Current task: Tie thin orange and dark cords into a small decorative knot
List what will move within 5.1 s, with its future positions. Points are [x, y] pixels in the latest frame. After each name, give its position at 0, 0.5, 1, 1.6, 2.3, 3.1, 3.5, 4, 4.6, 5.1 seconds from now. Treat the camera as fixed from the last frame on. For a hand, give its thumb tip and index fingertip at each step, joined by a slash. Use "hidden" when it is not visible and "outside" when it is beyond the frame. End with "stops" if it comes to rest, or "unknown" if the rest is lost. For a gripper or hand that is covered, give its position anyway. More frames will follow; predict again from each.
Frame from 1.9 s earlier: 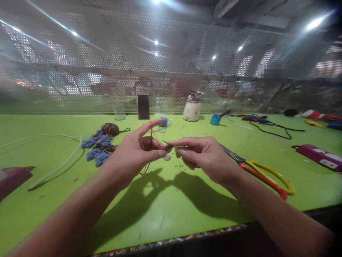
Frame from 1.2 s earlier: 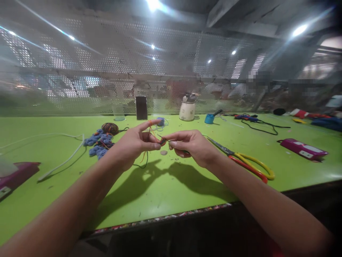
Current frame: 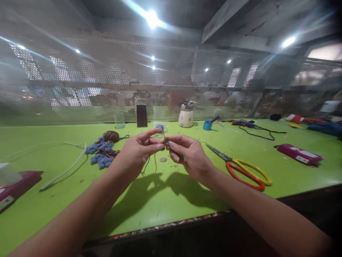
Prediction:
green-handled crochet hook: [177, 153] [179, 141] [184, 142] [182, 145] [178, 142] [177, 143] [177, 142] [178, 143] [178, 143] [178, 148]
left hand: [167, 144]/[163, 129] [162, 145]/[161, 127] [164, 145]/[162, 126] [161, 146]/[162, 131] [164, 146]/[164, 131] [162, 140]/[161, 127] [163, 141]/[161, 128] [164, 142]/[162, 127] [166, 144]/[165, 131] [168, 150]/[168, 133]
right hand: [169, 144]/[166, 139] [174, 145]/[168, 138] [178, 143]/[169, 142] [177, 148]/[169, 146] [174, 147]/[169, 141] [176, 148]/[171, 143] [176, 147]/[171, 143] [176, 147]/[169, 145] [172, 145]/[169, 141] [170, 149]/[163, 143]

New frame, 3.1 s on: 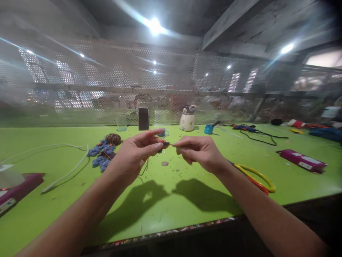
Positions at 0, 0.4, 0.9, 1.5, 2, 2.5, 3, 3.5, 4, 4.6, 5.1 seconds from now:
small orange and dark yarn knot: [165, 145] [165, 145] [166, 146] [167, 145] [168, 150] [170, 149] [171, 145] [167, 149] [163, 153] [164, 154] [164, 144]
green-handled crochet hook: [180, 147] [180, 147] [180, 147] [181, 147] [181, 152] [182, 158] [183, 155] [183, 147] [184, 152] [180, 154] [177, 162]
left hand: [165, 144]/[164, 131] [166, 145]/[164, 132] [167, 146]/[165, 131] [169, 148]/[168, 135] [171, 154]/[170, 137] [168, 151]/[178, 144] [170, 146]/[166, 131] [168, 150]/[170, 141] [168, 153]/[170, 143] [164, 152]/[170, 152] [164, 145]/[169, 140]
right hand: [179, 152]/[174, 147] [179, 152]/[173, 148] [179, 152]/[172, 149] [175, 149]/[171, 145] [173, 153]/[166, 147] [171, 150]/[167, 144] [176, 146]/[172, 137] [178, 152]/[171, 144] [180, 152]/[168, 152] [180, 155]/[167, 156] [168, 152]/[165, 145]

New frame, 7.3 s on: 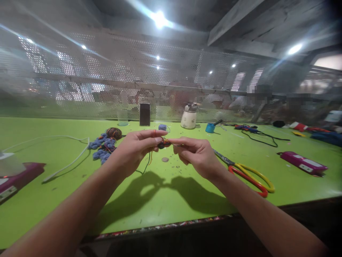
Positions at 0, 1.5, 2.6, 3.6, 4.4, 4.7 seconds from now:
small orange and dark yarn knot: [163, 143] [171, 141] [167, 143] [171, 142] [168, 151] [170, 147]
green-handled crochet hook: [179, 146] [182, 151] [189, 148] [185, 152] [182, 154] [184, 156]
left hand: [166, 139]/[169, 134] [168, 142]/[165, 129] [165, 145]/[163, 143] [171, 147]/[164, 121] [169, 157]/[166, 125] [164, 151]/[175, 132]
right hand: [177, 152]/[168, 142] [176, 147]/[172, 138] [182, 148]/[173, 145] [178, 147]/[171, 134] [172, 154]/[168, 149] [172, 149]/[169, 141]

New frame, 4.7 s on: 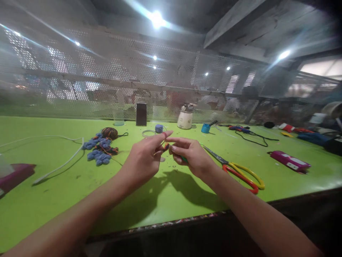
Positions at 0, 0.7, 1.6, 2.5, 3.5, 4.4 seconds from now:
small orange and dark yarn knot: [166, 146] [164, 142] [159, 149] [165, 148] [155, 147] [160, 147]
green-handled crochet hook: [180, 156] [179, 151] [177, 151] [176, 152] [168, 150] [176, 149]
left hand: [161, 151]/[171, 132] [164, 145]/[163, 130] [163, 148]/[165, 139] [160, 150]/[168, 143] [156, 147]/[159, 140] [161, 150]/[163, 131]
right hand: [169, 149]/[166, 141] [172, 146]/[167, 137] [176, 150]/[163, 148] [171, 153]/[161, 152] [174, 153]/[160, 146] [172, 151]/[162, 144]

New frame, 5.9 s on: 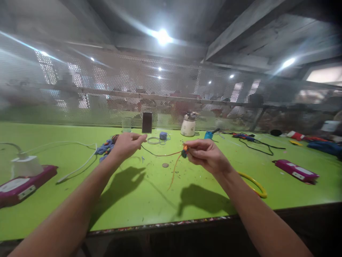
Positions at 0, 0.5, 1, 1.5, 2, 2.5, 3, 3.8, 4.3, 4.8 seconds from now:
small orange and dark yarn knot: [184, 152] [197, 134] [189, 144] [180, 154] [172, 156] [168, 155] [168, 156] [168, 153] [172, 150] [169, 149]
green-handled crochet hook: [195, 152] [207, 140] [200, 145] [191, 153] [185, 158] [181, 160] [182, 164] [180, 164] [184, 154] [187, 151]
left hand: [146, 140]/[147, 143] [134, 123]/[134, 139] [149, 139]/[148, 144] [156, 148]/[155, 153] [167, 153]/[167, 136] [171, 156]/[161, 129] [171, 159]/[164, 134] [169, 157]/[171, 139] [172, 152]/[169, 138] [171, 152]/[167, 136]
right hand: [194, 153]/[187, 144] [206, 140]/[200, 132] [197, 147]/[192, 140] [188, 155]/[182, 150] [181, 160]/[173, 154] [173, 160]/[166, 153] [172, 159]/[167, 154] [170, 156]/[167, 152] [177, 154]/[172, 146] [181, 152]/[174, 150]

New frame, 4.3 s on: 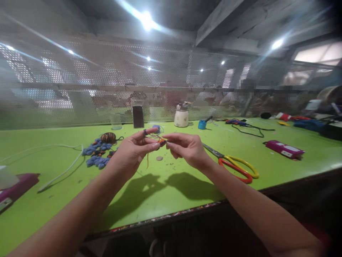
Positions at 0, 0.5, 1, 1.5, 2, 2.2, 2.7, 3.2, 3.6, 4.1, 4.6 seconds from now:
green-handled crochet hook: [175, 145] [178, 142] [179, 143] [176, 144] [174, 148] [174, 150] stops
right hand: [167, 146]/[162, 138] [171, 143]/[164, 142] [172, 144]/[166, 144] [171, 147]/[166, 145] [166, 145]/[163, 142] [164, 147]/[160, 141] [166, 147]/[160, 140] [166, 148]/[161, 142] [165, 149]/[160, 144] stops

